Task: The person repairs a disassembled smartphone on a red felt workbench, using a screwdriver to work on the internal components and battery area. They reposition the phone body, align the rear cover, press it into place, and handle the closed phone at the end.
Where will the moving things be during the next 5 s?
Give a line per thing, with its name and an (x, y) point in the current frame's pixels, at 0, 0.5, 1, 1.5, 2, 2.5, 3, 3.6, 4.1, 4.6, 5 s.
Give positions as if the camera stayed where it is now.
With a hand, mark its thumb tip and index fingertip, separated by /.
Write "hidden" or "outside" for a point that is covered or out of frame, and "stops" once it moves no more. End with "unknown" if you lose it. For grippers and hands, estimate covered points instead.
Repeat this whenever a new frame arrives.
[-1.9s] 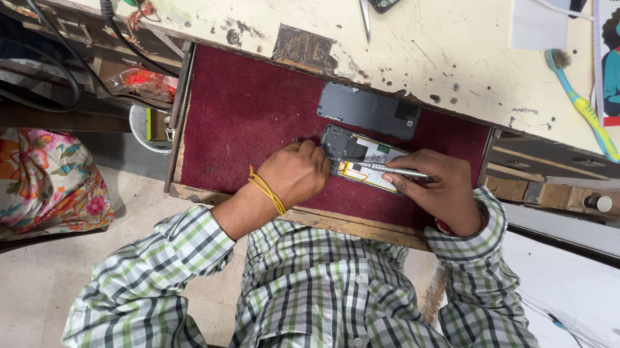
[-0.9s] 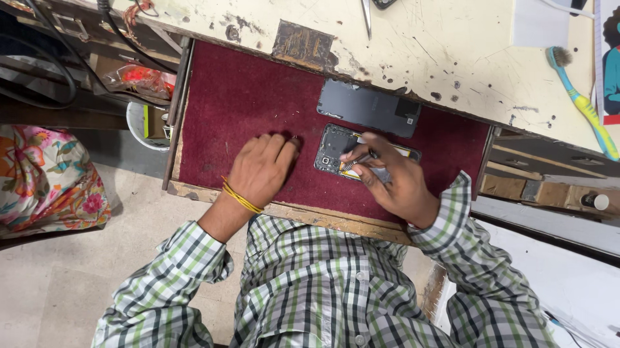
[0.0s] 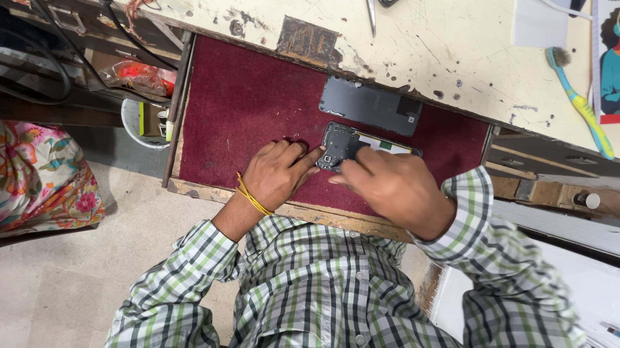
left hand: (314, 174)/(320, 150) (316, 173)/(325, 149) (319, 173)/(325, 149) (318, 170)/(324, 146) (319, 170)/(324, 146) (319, 171)/(325, 148) (324, 173)/(323, 159) (290, 161)/(296, 146) (315, 175)/(319, 151) stops
right hand: (338, 185)/(362, 178) (355, 175)/(351, 164) (358, 176)/(351, 168) (363, 187)/(355, 177) (365, 182)/(347, 169) (354, 184)/(351, 154) (377, 182)/(363, 169) (371, 182)/(373, 170) (353, 190)/(381, 178) (373, 173)/(361, 156) (367, 197)/(358, 185)

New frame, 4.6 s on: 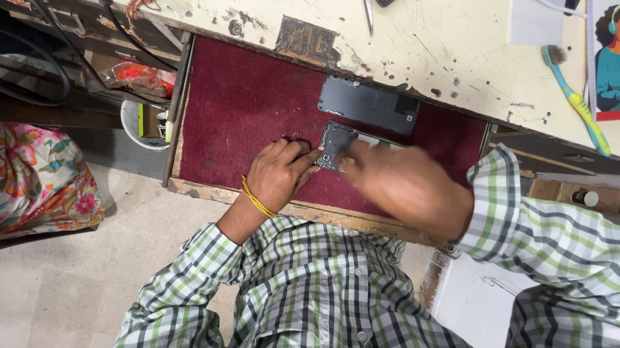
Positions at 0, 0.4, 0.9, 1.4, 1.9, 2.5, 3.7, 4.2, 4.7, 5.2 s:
silver precision screwdriver: hidden hidden hidden hidden (369, 170) (393, 157) (396, 148) (419, 134) (417, 133) (414, 136)
left hand: (316, 172)/(321, 150) (316, 171)/(320, 149) (316, 171)/(319, 150) (315, 173)/(319, 151) (317, 172)/(321, 151) (332, 178)/(329, 173) (327, 174)/(323, 166) (325, 174)/(321, 167) (319, 168)/(320, 161) (313, 176)/(318, 168)
right hand: (372, 172)/(360, 155) (365, 196)/(357, 184) (367, 193)/(353, 180) (374, 181)/(359, 165) (385, 184)/(371, 176) (395, 164)/(393, 156) (396, 154)/(398, 147) (423, 140)/(427, 133) (420, 139)/(425, 133) (417, 141)/(422, 133)

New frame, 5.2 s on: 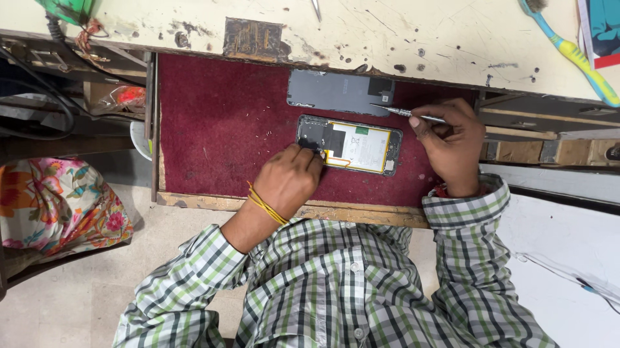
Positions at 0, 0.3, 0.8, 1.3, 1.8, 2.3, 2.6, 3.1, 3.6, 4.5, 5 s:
smartphone body without rear cover: (349, 146) (349, 146) (349, 146) (349, 146) (349, 146) (348, 149) (347, 149) (347, 149) (335, 158) (343, 145) (352, 153)
left hand: (308, 171)/(312, 162) (318, 171)/(313, 166) (320, 173)/(317, 167) (318, 172)/(317, 165) (315, 168)/(312, 163) (320, 169)/(315, 164) (315, 158)/(312, 152) (261, 154)/(267, 132) (317, 182)/(318, 132) (317, 158)/(323, 140) (328, 164)/(328, 149)
right hand: (413, 119)/(417, 110) (411, 119)/(415, 111) (410, 120)/(413, 112) (413, 119)/(415, 111) (411, 122)/(414, 113) (410, 124)/(413, 114) (410, 123)/(413, 114) (413, 125)/(418, 113) (540, 209)/(528, 216) (448, 206)/(441, 205) (408, 209)/(406, 208)

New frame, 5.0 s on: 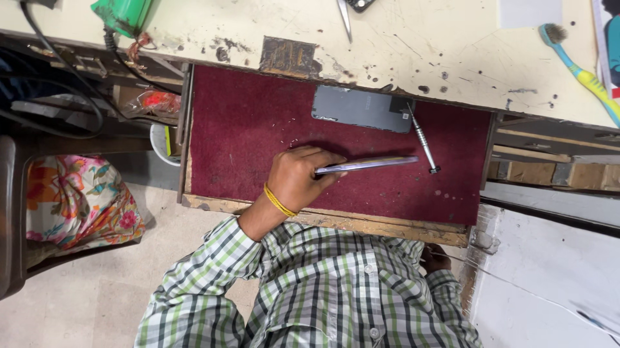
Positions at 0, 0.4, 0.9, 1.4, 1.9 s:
smartphone body without rear cover: (364, 165) (365, 155) (346, 148) (350, 151) (375, 172)
white charging cable: (513, 287) (522, 261) (545, 272) (526, 245) hidden
left hand: (340, 175)/(341, 160) (343, 169)/(336, 156) (340, 170)/(348, 156) (345, 174)/(351, 156) (357, 194)/(377, 170)
right hand: (416, 223)/(414, 222) (451, 228)/(454, 218) (495, 254)/(498, 246) (472, 233)/(475, 221) (414, 198)/(443, 160)

